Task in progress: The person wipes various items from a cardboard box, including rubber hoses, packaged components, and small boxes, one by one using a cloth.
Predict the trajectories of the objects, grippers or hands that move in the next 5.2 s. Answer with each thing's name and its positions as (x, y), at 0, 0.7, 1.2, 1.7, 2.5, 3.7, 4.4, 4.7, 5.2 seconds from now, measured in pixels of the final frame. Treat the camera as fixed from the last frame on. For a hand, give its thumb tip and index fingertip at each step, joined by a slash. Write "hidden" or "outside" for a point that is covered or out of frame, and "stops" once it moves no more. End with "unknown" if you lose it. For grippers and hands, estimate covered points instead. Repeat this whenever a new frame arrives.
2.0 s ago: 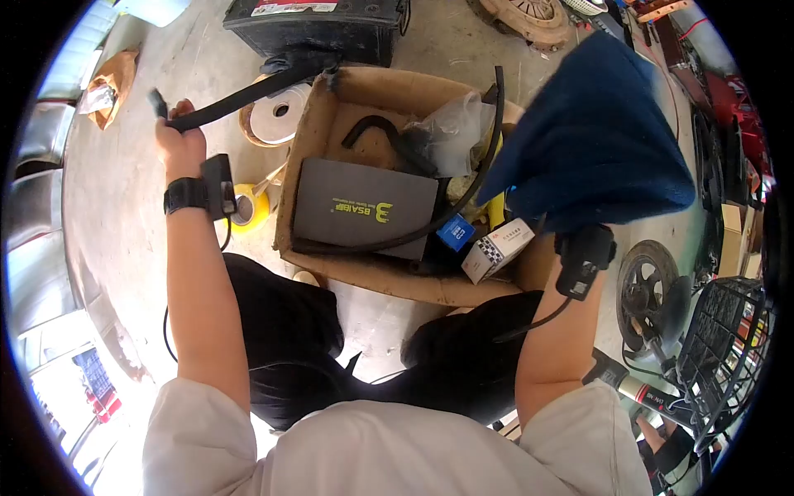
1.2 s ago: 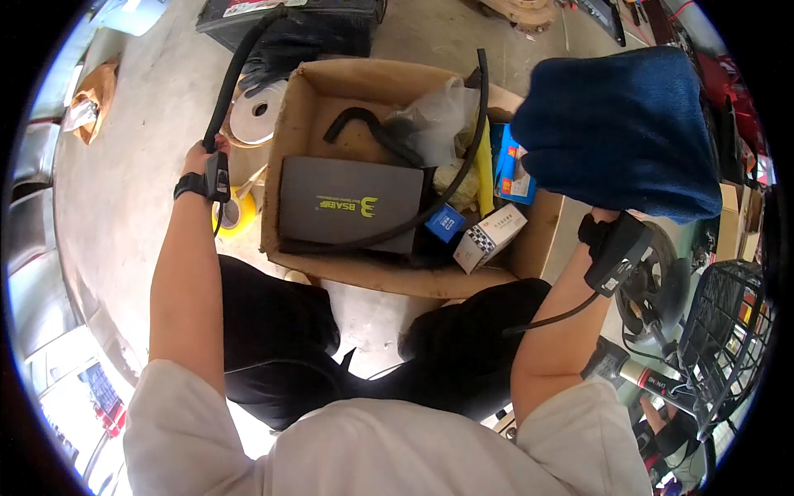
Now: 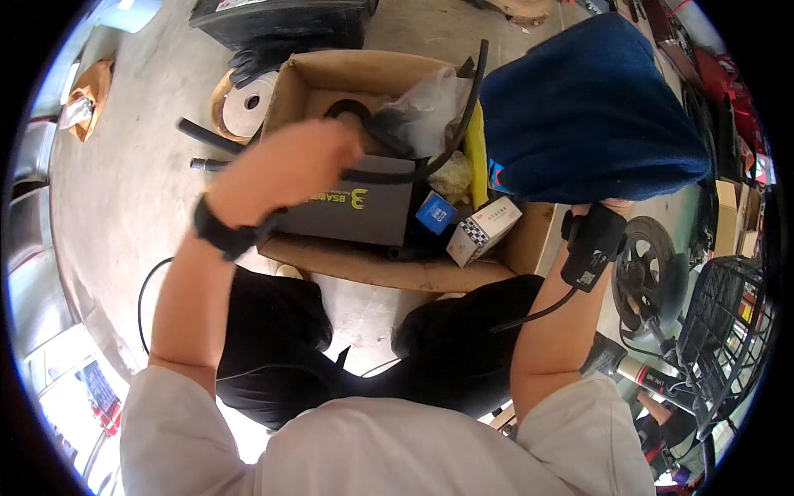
dark blue cloth: (589, 118) (486, 123) (618, 125) (526, 102) (338, 206) (507, 134) (580, 121) (570, 115) (554, 100)
long thin black rubber hose: (409, 177) (470, 148) (422, 31) (481, 147) (187, 164) (139, 23) (226, 137) stops
short bent black rubber hose: (368, 119) (368, 119) (368, 119) (368, 119) (368, 119) (368, 119) (368, 119) (391, 114) (334, 60)
left hand: (345, 157)/(347, 150) (443, 196)/(442, 153) (259, 95)/(271, 73) (389, 195)/(386, 170) unknown
right hand: (603, 159)/(604, 133) (517, 94)/(513, 78) (661, 111)/(628, 78) (601, 71)/(576, 42) (315, 236)/(301, 217) (510, 126)/(518, 76) (622, 123)/(608, 94) (626, 125)/(605, 94) (587, 103)/(566, 75)

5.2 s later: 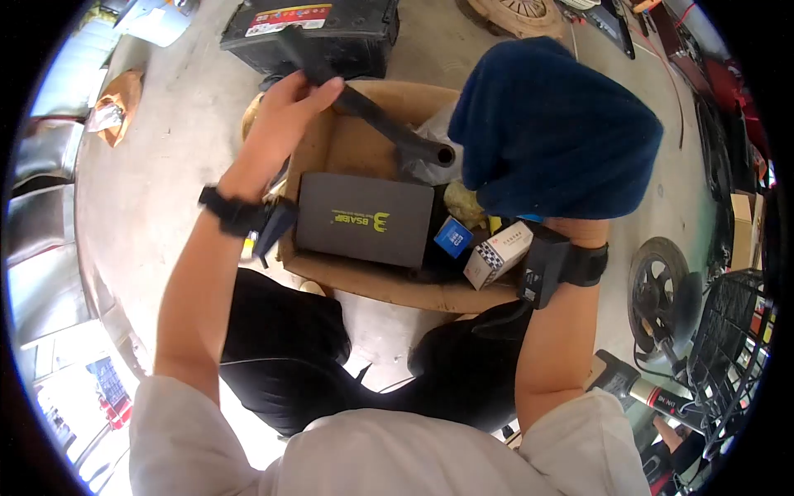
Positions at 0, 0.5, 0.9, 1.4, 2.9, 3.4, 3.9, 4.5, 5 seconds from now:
dark blue cloth: (555, 130) (403, 197) (369, 192) (388, 264) (394, 214) (386, 213) (402, 181) (460, 166) (471, 162)
short bent black rubber hose: (357, 103) (289, 140) (217, 156) (285, 152) (262, 176) (255, 198) (265, 195) (319, 141) (416, 210)
left hand: (338, 87)/(332, 91) (332, 73)/(361, 87) (305, 107)/(302, 117) (348, 135)/(341, 182) (369, 130)/(349, 135) (301, 93)/(295, 131) (269, 120)/(272, 152) (360, 149)/(342, 144) (437, 243)/(427, 241)
right hand: (584, 131)/(566, 106) (388, 181)/(380, 161) (361, 201)/(346, 181) (367, 239)/(350, 217) (374, 226)/(357, 207) (369, 221)/(351, 195) (385, 178)/(369, 173) (438, 152)/(428, 120) (507, 140)/(478, 118)

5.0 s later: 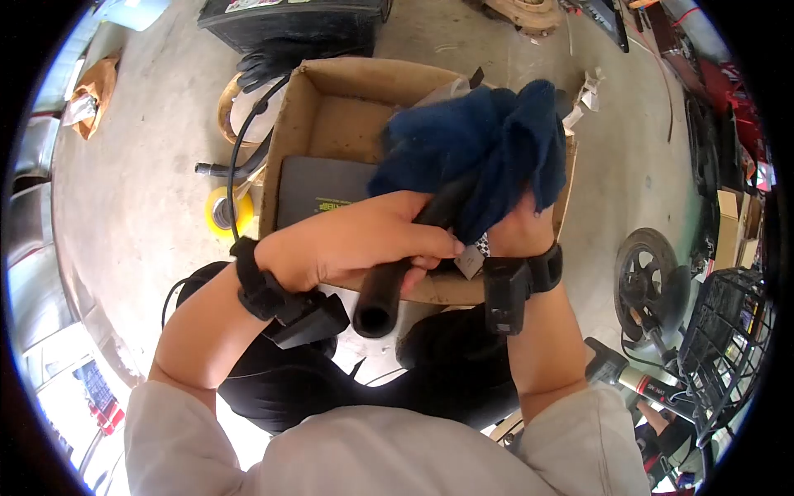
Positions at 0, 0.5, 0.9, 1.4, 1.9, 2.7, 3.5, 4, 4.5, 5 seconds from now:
dark blue cloth: (484, 149) (530, 128) (493, 155) (433, 137) (632, 127) (591, 155) (496, 187) (505, 180) (458, 235) (502, 193)
short bent black rubber hose: (444, 208) (463, 220) (403, 164) (353, 100) (244, 118) (236, 126) stops
clear plastic bag with small black part: (447, 91) (447, 91) (447, 91) (447, 91) (447, 91) (444, 108) (450, 140) (399, 192) (492, 161) (348, 27)
left hand: (445, 239)/(431, 235) (453, 262)/(433, 256) (387, 188)/(378, 160) (343, 137)/(335, 145) (237, 143)/(225, 147) (421, 129)/(412, 126) (468, 172)/(484, 141) (410, 207)/(438, 147) (369, 177)/(441, 131) (308, 79)/(274, 24)
right hand: (526, 127)/(493, 100) (596, 116)/(552, 90) (545, 113)/(509, 110) (433, 143)/(442, 104) (645, 161)/(631, 133) (634, 154)/(622, 131) (426, 155)/(460, 98) (484, 112)/(456, 92) (385, 158)/(389, 122) (471, 93)/(466, 55)

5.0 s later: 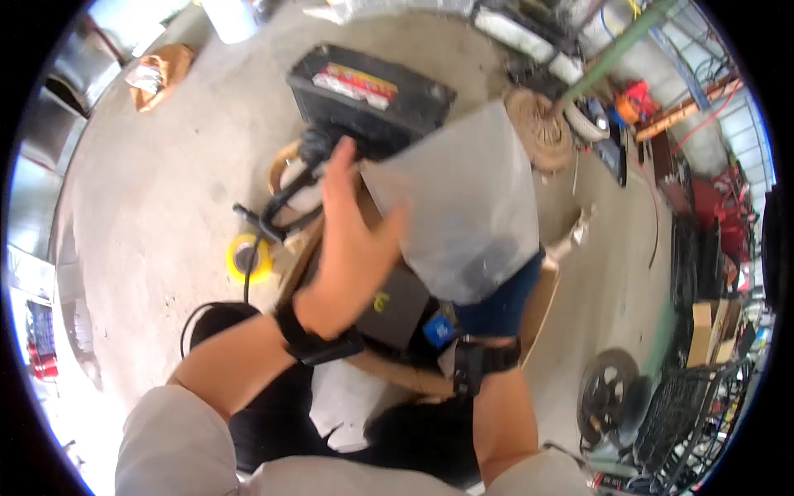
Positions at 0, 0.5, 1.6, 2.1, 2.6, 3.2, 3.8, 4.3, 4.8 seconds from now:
dark blue cloth: (499, 308) (457, 308) (487, 289) (478, 283) (482, 269) (463, 296) (542, 276) (576, 279) (580, 283)
clear plastic bag with small black part: (465, 211) (441, 218) (447, 295) (451, 273) (431, 228) (415, 238) (303, 165) (320, 185) (320, 185)
left hand: (415, 212)/(402, 161) (466, 254)/(418, 173) (453, 329)/(465, 273) (427, 314)/(475, 254) (418, 267)/(433, 189) (386, 246)/(422, 194) (279, 181)/(279, 170) (392, 289)/(404, 265) (465, 253)/(456, 233)
right hand: (495, 241)/(497, 211) (437, 268)/(471, 236) (465, 261)/(467, 250) (459, 260)/(469, 234) (457, 262)/(467, 233) (431, 265)/(435, 242) (548, 265)/(559, 245) (576, 277)/(589, 258) (594, 292)/(609, 274)

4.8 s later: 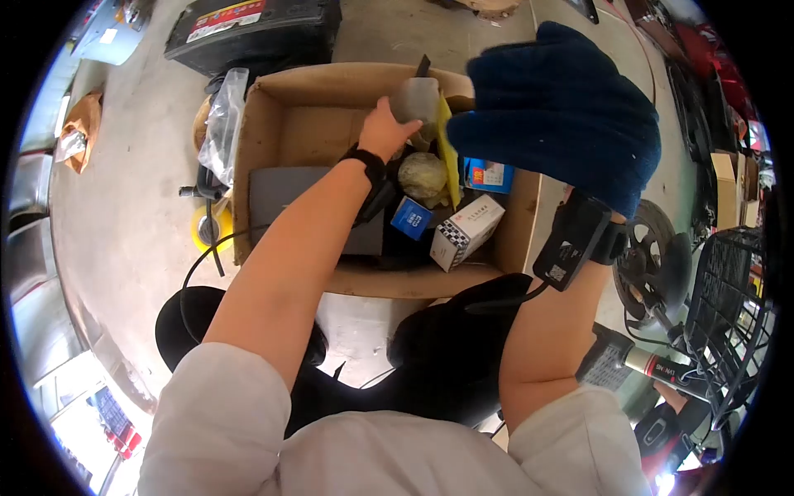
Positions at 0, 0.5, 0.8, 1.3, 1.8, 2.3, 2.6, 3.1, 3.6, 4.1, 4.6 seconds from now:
dark blue cloth: (564, 114) (581, 117) (465, 117) (389, 146) (367, 163) (429, 140) (447, 147) (437, 139) (421, 127) (477, 114) (391, 143)
frosted plastic bag with metal part: (417, 105) (329, 84) (230, 80) (255, 76) (220, 95) (260, 100) (353, 144) (290, 95) (321, 131) (315, 111) (310, 176)
left hand: (409, 121)/(390, 103) (305, 87)/(306, 90) (188, 102)/(222, 75) (194, 108)/(226, 96) (278, 105)/(286, 92) (316, 151)/(311, 127) (356, 230)/(380, 182) (263, 139)/(269, 85) (292, 144)/(287, 100) (270, 94)/(288, 81) (328, 143)/(331, 95)
right hand: (588, 122)/(602, 97) (555, 117)/(573, 84) (431, 116)/(449, 60) (333, 150)/(353, 80) (335, 130)/(333, 111) (426, 60)/(389, 69) (390, 84)/(371, 74) (377, 120)/(379, 103) (367, 128)/(355, 84) (424, 86)/(427, 42) (346, 141)/(344, 87)

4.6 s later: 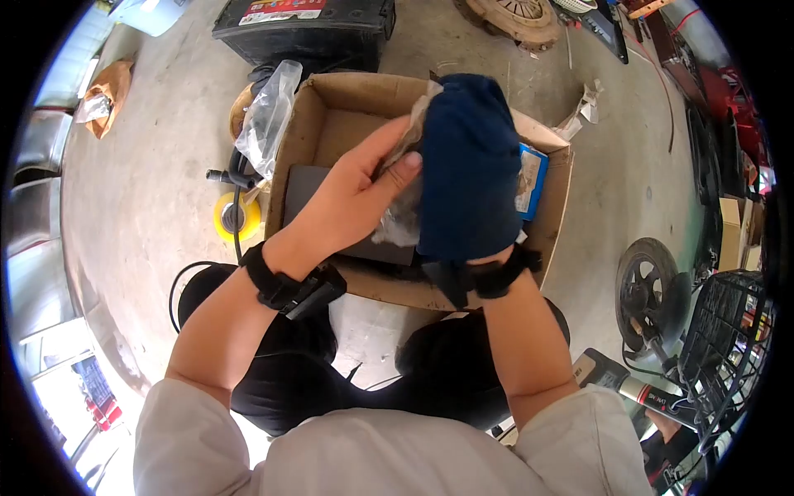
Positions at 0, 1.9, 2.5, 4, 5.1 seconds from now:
dark blue cloth: (469, 167) (544, 151) (608, 168) (492, 176) (584, 149)
frosted plastic bag with metal part: (404, 186) (218, 66) (241, 129) (261, 143) (261, 143)
flat black rubber strip: (447, 168) (447, 168) (447, 168) (478, 140) (497, 102)
left hand: (417, 158)/(421, 113) (202, 117)/(218, 108) (232, 162)/(221, 149) (448, 201)/(440, 169) (408, 176)/(408, 207)
right hand: (427, 158)/(434, 108) (542, 110)/(532, 110) (604, 155)/(603, 155) (456, 154)/(470, 132) (586, 157)/(603, 139)

